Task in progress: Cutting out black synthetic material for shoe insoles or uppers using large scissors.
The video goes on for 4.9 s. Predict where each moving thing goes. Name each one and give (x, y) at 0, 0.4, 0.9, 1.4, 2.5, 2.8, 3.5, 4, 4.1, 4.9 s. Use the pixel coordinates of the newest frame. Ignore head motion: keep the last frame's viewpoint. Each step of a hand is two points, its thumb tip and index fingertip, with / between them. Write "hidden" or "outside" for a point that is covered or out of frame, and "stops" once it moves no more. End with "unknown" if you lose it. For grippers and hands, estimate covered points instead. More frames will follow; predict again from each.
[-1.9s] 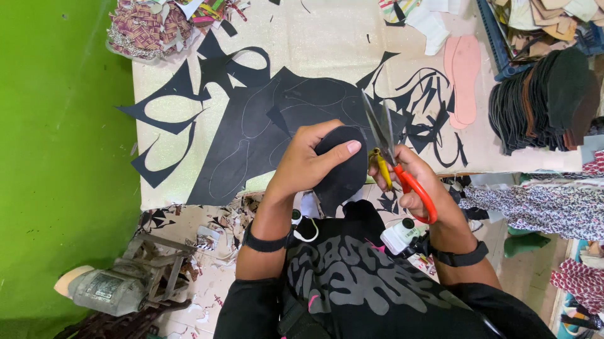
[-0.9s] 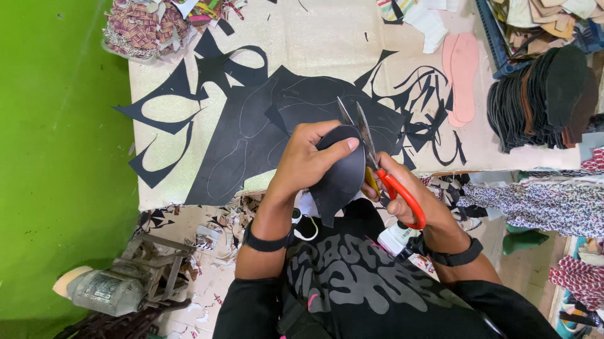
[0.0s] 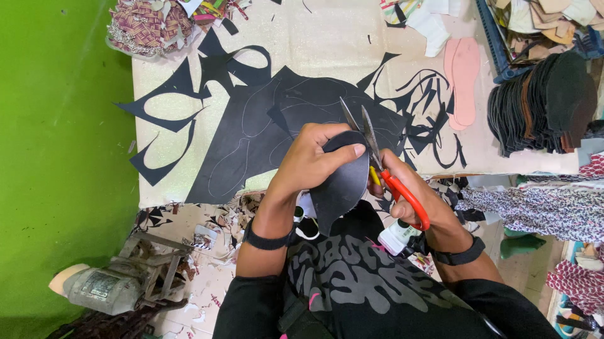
large scissors with red and yellow handles: (378, 164) (377, 165) (381, 163) (402, 157) (377, 166) (376, 168) (391, 159) (402, 154) (400, 159) (397, 134)
black sole-shaped material piece: (341, 179) (339, 182) (338, 177) (332, 172) (343, 165) (343, 168) (344, 170) (330, 134) (329, 130) (347, 111)
left hand: (359, 149)/(362, 148) (359, 153)/(360, 150) (357, 150)/(360, 144) (344, 143)/(344, 140) (353, 137)/(348, 131) (355, 138)/(352, 132) (354, 141)/(351, 136) (314, 98)/(312, 97) (304, 92)/(306, 91) (372, 123)/(365, 112)
right hand: (400, 215)/(366, 173) (387, 208)/(371, 172) (414, 214)/(367, 168) (442, 204)/(375, 152) (410, 215)/(370, 181) (407, 221)/(358, 176) (407, 203)/(376, 158) (398, 181)/(393, 159) (405, 196)/(388, 160) (382, 159)/(382, 143)

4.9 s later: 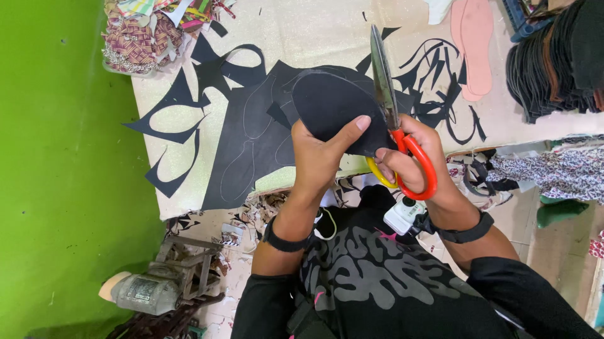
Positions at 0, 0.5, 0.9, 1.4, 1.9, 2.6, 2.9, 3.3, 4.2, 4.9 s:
large scissors with red and yellow handles: (394, 126) (396, 138) (391, 137) (388, 136) (388, 136) (386, 138) (386, 137) (381, 139) (386, 141) (395, 145)
black sole-shaped material piece: (338, 109) (328, 109) (330, 101) (327, 102) (329, 102) (330, 108) (329, 107) (327, 110) (341, 119) (341, 121)
left hand: (364, 120)/(356, 109) (353, 111)/(345, 105) (354, 105)/(342, 98) (354, 100)/(342, 100) (358, 106)/(348, 105) (358, 111)/(347, 106) (357, 109)/(348, 106) (353, 107)/(348, 108) (364, 118)/(361, 119) (360, 121)/(356, 122)
right hand: (381, 153)/(379, 137) (399, 175)/(386, 134) (400, 176)/(379, 139) (399, 166)/(369, 142) (401, 163)/(362, 134) (402, 164)/(361, 130) (395, 169)/(376, 143) (392, 177)/(378, 152) (396, 168)/(385, 156) (409, 183)/(382, 147)

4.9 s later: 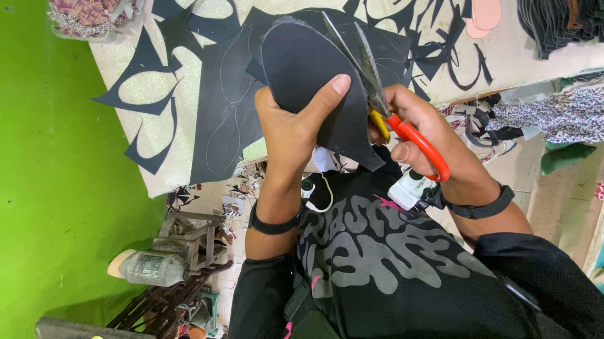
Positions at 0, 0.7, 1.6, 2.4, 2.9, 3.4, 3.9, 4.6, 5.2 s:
large scissors with red and yellow handles: (383, 110) (376, 110) (386, 106) (378, 123) (374, 129) (373, 133) (365, 133) (372, 118) (379, 137)
black sole-shaped material piece: (316, 83) (320, 85) (327, 107) (330, 125) (328, 134) (322, 143) (320, 148) (323, 154) (322, 153)
left hand: (339, 82)/(335, 84) (346, 84)/(342, 87) (316, 77)/(315, 68) (345, 97)/(337, 84) (343, 100)/(338, 96) (336, 108)/(339, 107) (337, 112)/(339, 115) (342, 123)/(336, 126) (338, 123)/(339, 119)
right hand: (398, 158)/(369, 113) (382, 158)/(374, 124) (393, 155)/(376, 110) (406, 161)/(368, 133) (400, 172)/(362, 137) (394, 184)/(376, 146) (388, 182)/(359, 139) (385, 158)/(372, 132) (416, 193)/(370, 144)

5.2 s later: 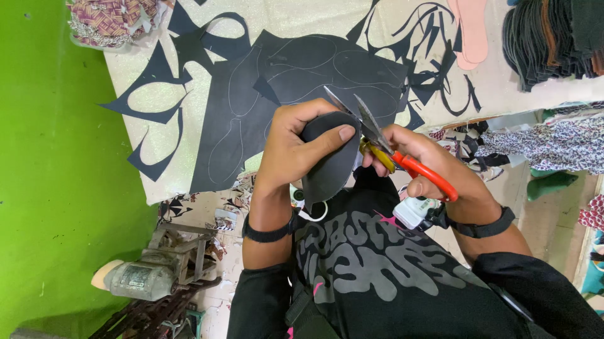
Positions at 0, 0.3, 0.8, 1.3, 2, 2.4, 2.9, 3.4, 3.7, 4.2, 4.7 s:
large scissors with red and yellow handles: (383, 146) (383, 145) (380, 144) (376, 146) (385, 134) (375, 142) (371, 141) (368, 137) (372, 140) (388, 137) (453, 82)
black sole-shaped material piece: (331, 158) (333, 154) (332, 150) (333, 155) (330, 146) (337, 142) (337, 142) (335, 144) (336, 143) (353, 138) (401, 101)
left hand: (347, 132)/(347, 128) (346, 126)/(344, 124) (347, 119)/(343, 120) (349, 123)/(345, 128) (338, 114)/(336, 110) (340, 111)/(337, 108) (341, 110)/(338, 107) (340, 112)/(335, 111) (338, 111)/(333, 110) (357, 106)/(352, 105) (395, 67)/(391, 71)
right hand: (418, 195)/(374, 153) (413, 195)/(370, 152) (406, 187)/(368, 152) (405, 195)/(365, 155) (408, 180)/(374, 139) (396, 189)/(361, 149) (395, 181)/(358, 151) (389, 188)/(358, 146) (402, 190)/(360, 151) (416, 180)/(376, 150) (470, 126)/(434, 97)

